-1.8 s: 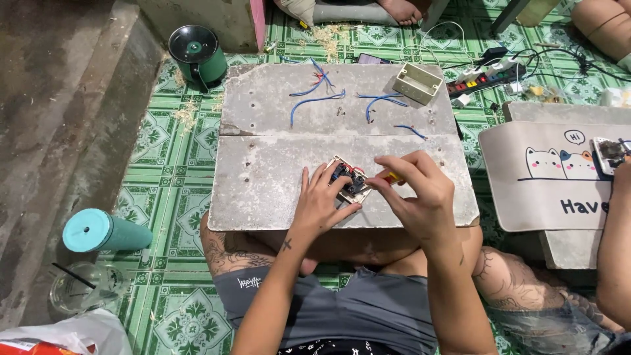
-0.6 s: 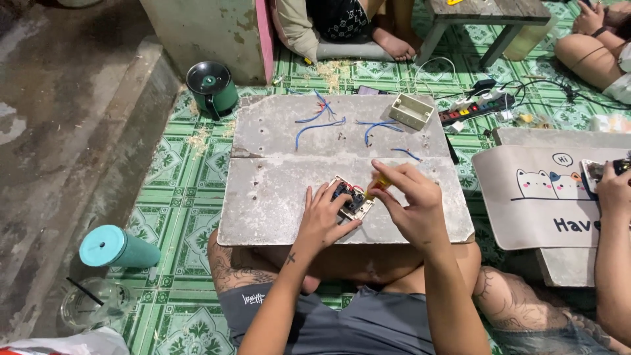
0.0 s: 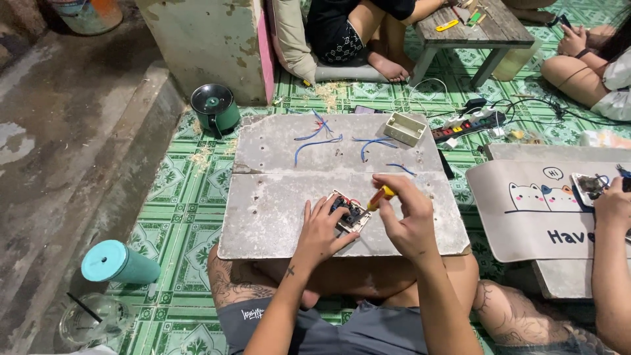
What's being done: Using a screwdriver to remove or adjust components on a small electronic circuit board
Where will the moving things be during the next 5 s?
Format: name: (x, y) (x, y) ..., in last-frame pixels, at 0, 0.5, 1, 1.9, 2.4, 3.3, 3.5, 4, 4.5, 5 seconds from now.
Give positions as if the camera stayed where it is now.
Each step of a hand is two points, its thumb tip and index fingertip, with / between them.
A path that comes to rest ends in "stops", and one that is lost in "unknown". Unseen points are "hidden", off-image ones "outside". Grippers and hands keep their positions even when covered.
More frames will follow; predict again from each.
yellow and red screwdriver: (378, 200) (379, 201) (377, 200) (377, 202) (376, 202) (379, 208) (392, 212) (409, 221) (403, 225) (402, 225)
left hand: (359, 235)/(349, 215) (359, 235)/(349, 215) (359, 235)/(349, 214) (358, 235)/(348, 215) (359, 234)/(348, 214) (358, 234)/(347, 215) (359, 235)/(347, 215) (353, 233)/(353, 224) (348, 224)/(349, 220) (344, 221)/(349, 214)
right hand: (382, 195)/(375, 175) (370, 199)/(374, 181) (372, 200)/(378, 179) (381, 198)/(384, 175) (380, 201)/(389, 170) (379, 211)/(387, 177) (402, 215)/(410, 183) (428, 223)/(438, 203) (416, 229)/(424, 214) (418, 231)/(418, 218)

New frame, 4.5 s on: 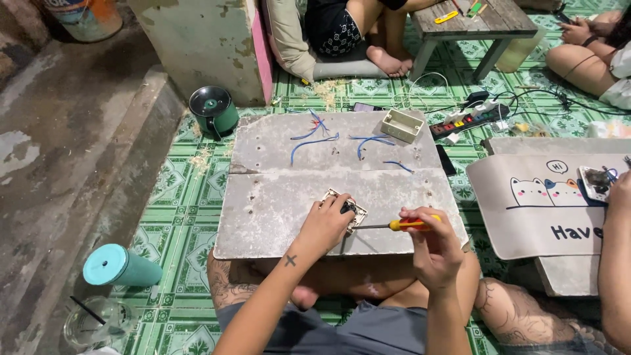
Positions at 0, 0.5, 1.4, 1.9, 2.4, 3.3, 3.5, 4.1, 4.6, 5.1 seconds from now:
yellow and red screwdriver: (396, 225) (395, 225) (395, 227) (393, 229) (397, 229) (394, 206) stops
black socket module: (348, 207) (347, 207) (350, 214) (350, 213) (335, 209) (330, 216) (329, 216) (333, 218) stops
left hand: (346, 224)/(347, 220) (341, 221)/(346, 214) (349, 224)/(345, 210) (347, 221)/(342, 216) (341, 213)/(337, 209) (326, 218)/(324, 212) (325, 218)/(324, 212) (327, 222)/(328, 215) (330, 225)/(330, 219) (329, 224)/(331, 220)
right hand: (409, 228)/(417, 213) (411, 230)/(411, 218) (408, 230)/(414, 218) (406, 233)/(409, 221) (410, 231)/(415, 224) (406, 216)/(408, 212) (367, 219)/(365, 212) (344, 223)/(343, 214) stops

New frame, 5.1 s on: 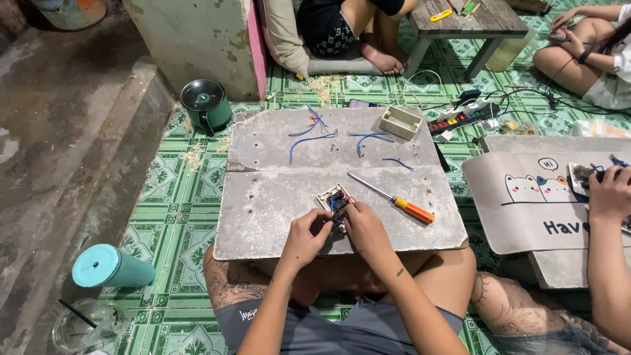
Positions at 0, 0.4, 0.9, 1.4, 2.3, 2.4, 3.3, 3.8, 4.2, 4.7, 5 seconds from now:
cream socket plate with wired modules: (336, 205) (335, 207) (341, 206) (344, 204) (315, 194) stops
black socket module: (334, 217) (333, 219) (348, 229) (346, 224) (341, 217) (348, 213) (360, 206) (357, 209) (342, 220) stops
left hand: (330, 222)/(331, 218) (331, 224)/(332, 219) (350, 232)/(352, 225) (352, 226)/(353, 220) (336, 218)/(340, 213) (343, 214)/(347, 211) (352, 203)/(357, 202) (354, 204)/(355, 206) (342, 224)/(342, 216) (336, 230)/(338, 220) (337, 231)/(340, 221)
right hand: (346, 220)/(345, 214) (346, 219)/(347, 214) (374, 190)/(375, 183) (365, 207)/(359, 201) (357, 214)/(347, 207) (361, 216)/(351, 206) (368, 208)/(366, 194) (366, 211)/(362, 202) (381, 202)/(378, 193) (359, 202)/(357, 201) (352, 206)/(350, 204)

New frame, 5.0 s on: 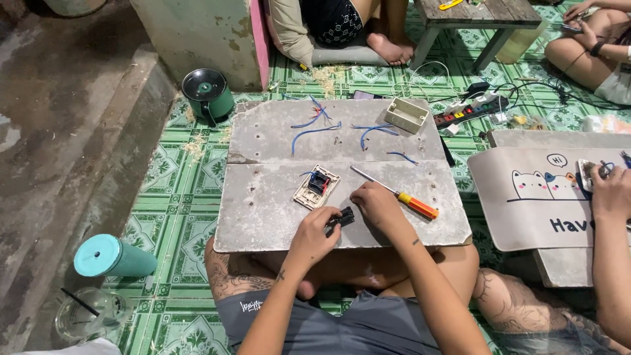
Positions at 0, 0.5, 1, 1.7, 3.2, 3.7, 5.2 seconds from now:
yellow and red screwdriver: (399, 194) (399, 194) (399, 194) (399, 194) (399, 194) (395, 202) (360, 249)
black socket module: (341, 217) (341, 217) (342, 217) (341, 216) (308, 146) (305, 141) (305, 141)
small brass terminal contacts: (377, 193) (377, 193) (373, 196) (377, 161) (384, 154) stops
left hand: (339, 226)/(342, 215) (338, 225)/(341, 216) (339, 225)/(342, 215) (340, 225)/(341, 216) (306, 151)/(309, 143) (299, 186)/(313, 171) (337, 223)/(345, 233)
right hand: (355, 200)/(352, 199) (373, 159)/(371, 157) (369, 200)/(368, 193) (369, 166)/(369, 162) (376, 173)/(381, 171) (400, 217)/(402, 204) (369, 264)/(360, 251)

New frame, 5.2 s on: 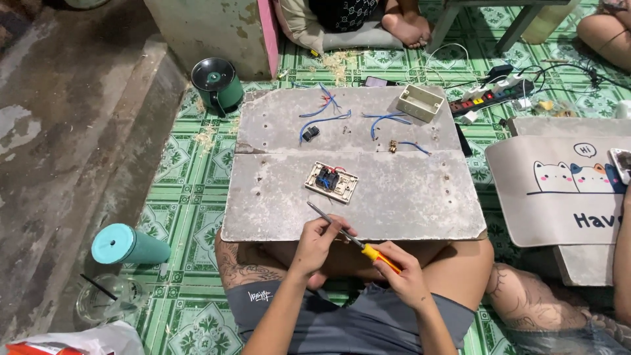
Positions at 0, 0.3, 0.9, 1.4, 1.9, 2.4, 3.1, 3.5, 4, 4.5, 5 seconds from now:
yellow and red screwdriver: (363, 247) (381, 244) (367, 243) (369, 245) (368, 251) (366, 251) (397, 240) (380, 230) (375, 231) stops
left hand: (341, 218)/(350, 229) (311, 210)/(320, 213) (326, 228)/(342, 226) (332, 229)/(349, 228) (344, 237)/(354, 235) (351, 244)/(358, 241) (323, 199)/(325, 182) (326, 186)/(327, 179) (321, 189)/(326, 185) stops
right hand: (375, 260)/(366, 247) (391, 258)/(387, 244) (383, 260)/(384, 244) (386, 262)/(385, 244) (385, 265)/(382, 249) (380, 268)/(376, 246) (408, 257)/(406, 237) (390, 245)/(388, 230) (384, 246)/(382, 232) stops

